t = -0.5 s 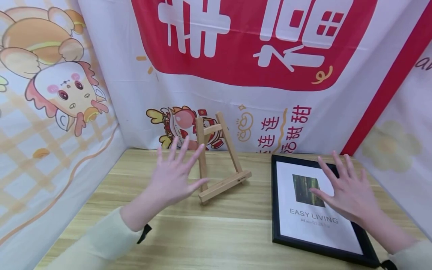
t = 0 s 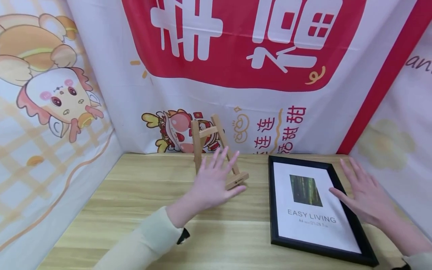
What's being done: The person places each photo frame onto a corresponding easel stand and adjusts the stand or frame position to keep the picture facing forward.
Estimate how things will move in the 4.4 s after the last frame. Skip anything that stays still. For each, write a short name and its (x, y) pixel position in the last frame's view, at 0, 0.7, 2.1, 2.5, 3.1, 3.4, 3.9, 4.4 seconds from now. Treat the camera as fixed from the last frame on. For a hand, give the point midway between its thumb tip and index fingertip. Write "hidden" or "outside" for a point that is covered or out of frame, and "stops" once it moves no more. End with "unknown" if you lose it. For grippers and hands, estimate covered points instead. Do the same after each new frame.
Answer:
black photo frame with bamboo picture: (313, 204) (313, 204) (313, 204) (312, 199) (307, 171) (298, 157) (268, 146) (233, 133)
left hand: (240, 167) (270, 184) (270, 197) (270, 192) (263, 171) (255, 160) (229, 158) (198, 151)
right hand: (331, 174) (339, 195) (342, 205) unknown

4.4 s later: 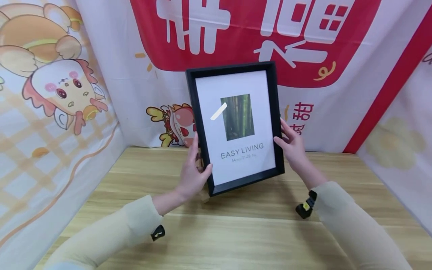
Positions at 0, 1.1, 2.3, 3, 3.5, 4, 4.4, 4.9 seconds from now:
black photo frame with bamboo picture: (238, 130) (212, 133) (210, 134) (210, 135) (211, 134) (219, 134) (232, 135) (247, 136)
small wooden easel stand: (219, 160) (219, 160) (219, 160) (219, 160) (225, 186) (228, 188) (237, 191) (246, 194)
left hand: (202, 148) (181, 154) (181, 156) (188, 184) (191, 184) (191, 182) (200, 179) (208, 177)
right hand: (274, 125) (245, 126) (244, 127) (251, 155) (248, 159) (254, 164) (266, 170) (278, 178)

